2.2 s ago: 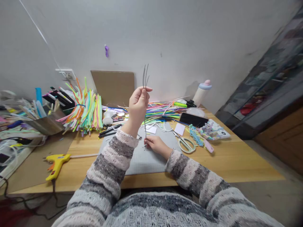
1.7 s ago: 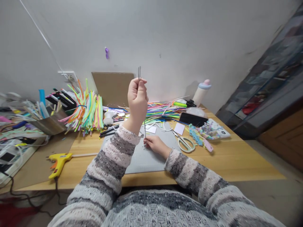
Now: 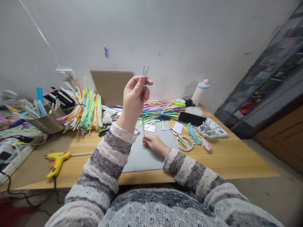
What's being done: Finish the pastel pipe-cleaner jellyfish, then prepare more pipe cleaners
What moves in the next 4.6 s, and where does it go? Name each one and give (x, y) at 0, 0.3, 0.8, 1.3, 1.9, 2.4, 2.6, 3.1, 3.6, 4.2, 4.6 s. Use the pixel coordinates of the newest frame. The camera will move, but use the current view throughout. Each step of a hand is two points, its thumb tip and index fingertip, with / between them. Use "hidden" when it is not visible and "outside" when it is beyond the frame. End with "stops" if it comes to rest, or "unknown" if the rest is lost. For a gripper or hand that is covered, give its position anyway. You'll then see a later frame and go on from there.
bundle of long thin wires: (143, 108) (143, 109) (143, 109) (143, 109) (142, 109) (142, 109) (142, 109) (141, 109) (142, 109) (145, 108) (134, 107)
left hand: (144, 75)/(147, 81) (147, 75)/(147, 81) (145, 75)/(146, 81) (144, 78)/(146, 81) (146, 82)/(141, 81) (149, 83)/(143, 84) (148, 83)/(146, 84) (148, 85)/(142, 84) (149, 90)/(147, 90) (146, 117)/(145, 118) (140, 115)/(137, 114)

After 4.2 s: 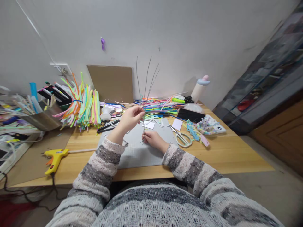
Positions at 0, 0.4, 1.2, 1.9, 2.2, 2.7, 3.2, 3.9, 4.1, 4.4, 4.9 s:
bundle of long thin wires: (144, 104) (133, 104) (131, 116) (122, 101) (127, 98) (133, 95) (122, 101) (133, 143) (137, 144) (138, 145) (139, 146)
left hand: (145, 113)/(144, 115) (139, 111)/(136, 110) (137, 124)/(134, 125) (133, 123)/(135, 124) (136, 127)/(138, 128) (138, 128)/(140, 128) (134, 125)/(135, 125) (108, 135)/(106, 135) (112, 143)/(110, 143) (103, 139)/(95, 135) (137, 146)/(137, 150)
right hand: (143, 136)/(143, 139) (144, 132)/(144, 136) (142, 135)/(141, 138) (151, 130)/(148, 129) (139, 140)/(137, 138) (138, 141)/(137, 143) (138, 141)/(137, 144) (165, 148)/(162, 153) (169, 142)/(166, 146) (169, 141)/(164, 143) (168, 141)/(163, 143)

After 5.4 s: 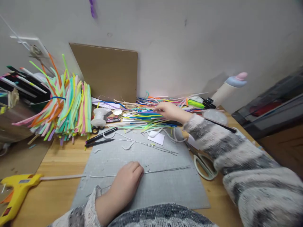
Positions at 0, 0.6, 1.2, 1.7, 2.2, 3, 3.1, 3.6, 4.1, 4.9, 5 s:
right hand: (157, 112)/(154, 113) (149, 121)/(151, 116) (156, 110)/(156, 112) (158, 111)/(158, 112) (160, 114)/(160, 111) (162, 111)/(159, 109) (162, 112)/(159, 108) (161, 108)/(160, 109) (157, 116)/(157, 113) (159, 104)/(157, 105) (158, 102)/(156, 102)

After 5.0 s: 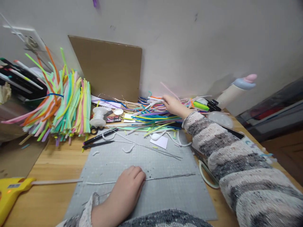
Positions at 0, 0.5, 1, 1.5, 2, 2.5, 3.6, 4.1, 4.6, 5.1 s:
bunch of long white pipe cleaners: (165, 100) (167, 86) (180, 76) (201, 58) (195, 132) outside (214, 162) stops
dark blue pipe cleaner: hidden (162, 92) (172, 84) (187, 73) (179, 179) (154, 102) hidden hidden hidden hidden
handful of colorful pipe cleaners: hidden hidden hidden hidden hidden (163, 114) (157, 94) (163, 105) stops
medium white pipe cleaner piece: hidden hidden hidden hidden hidden hidden hidden hidden (163, 119) (159, 175)
left hand: (142, 179)/(144, 184) (142, 180)/(143, 183) (142, 179)/(143, 183) (140, 177)/(144, 172) (178, 185)/(191, 173) (130, 107)/(133, 112) (149, 95)/(149, 92) (162, 127)/(161, 126) (162, 120)/(159, 125) (152, 124)/(150, 125)
right hand: (162, 102)/(159, 102) (165, 89)/(166, 90) unknown

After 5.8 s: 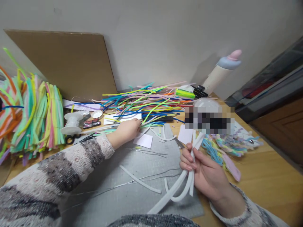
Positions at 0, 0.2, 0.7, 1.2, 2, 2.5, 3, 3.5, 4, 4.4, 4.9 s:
bunch of long white pipe cleaners: (191, 159) (191, 159) (191, 158) (192, 158) (192, 158) (192, 158) (192, 158) (196, 159) (264, 165) (248, 158) (228, 161)
handful of colorful pipe cleaners: (142, 120) (138, 106) (135, 78) (143, 94) (141, 91) (139, 93) stops
bunch of bent white pipe cleaner scraps: (150, 131) (150, 131) (150, 131) (150, 131) (150, 131) (150, 131) (142, 122) (157, 133) (160, 119) (164, 122) (103, 156)
left hand: (139, 127)/(138, 127) (136, 109)/(135, 112) (131, 82)/(134, 82) (145, 102)/(145, 99) (141, 99)/(146, 93) (149, 135)/(149, 123) (141, 124)/(140, 126) (149, 135)/(149, 136) (162, 126)/(158, 122) (161, 126)/(159, 124) (104, 158)/(105, 161)
right hand: (191, 149)/(189, 149) (191, 149)/(189, 148) (192, 149)/(189, 148) (192, 150)/(190, 149) (191, 149)/(190, 149) (191, 150)/(190, 148) (190, 150)/(189, 149) (194, 150)/(194, 150) (261, 151)/(265, 158) (253, 147)/(257, 146) (235, 152)/(237, 147)

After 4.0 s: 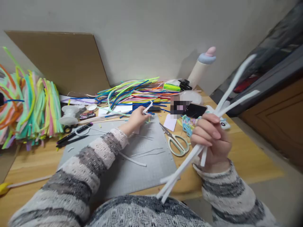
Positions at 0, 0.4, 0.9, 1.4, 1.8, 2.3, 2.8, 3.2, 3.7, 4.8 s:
bunch of long white pipe cleaners: (208, 129) (201, 127) (189, 131) (178, 135) (176, 134) (175, 134) (175, 134) (175, 135) (174, 135) (172, 137)
medium white pipe cleaner piece: (132, 160) (132, 160) (132, 160) (132, 160) (132, 160) (132, 160) (132, 160) (132, 160) (73, 149) (19, 159)
bunch of bent white pipe cleaner scraps: (147, 108) (150, 110) (97, 128) (27, 156) (34, 157) stops
small curved white pipe cleaner scrap: (103, 143) (103, 143) (103, 143) (103, 143) (104, 141) (85, 131) (62, 142) (32, 156) hidden hidden
hooked white pipe cleaner scrap: (79, 132) (79, 132) (79, 132) (79, 132) (79, 132) (85, 130) (61, 142) (31, 157) hidden hidden
left hand: (149, 115)/(146, 113) (149, 116)/(148, 115) (97, 138)/(99, 141) (46, 149)/(41, 148) (101, 141)/(100, 142) (90, 132)/(89, 133) unknown
right hand: (206, 119)/(210, 125) (203, 118)/(206, 118) (192, 123)/(195, 120) (179, 126)/(180, 123) (177, 127)/(178, 124) (176, 127)/(178, 124) (176, 127)/(178, 124) (174, 127)/(176, 124) (174, 127)/(178, 124) (171, 128)/(172, 125)

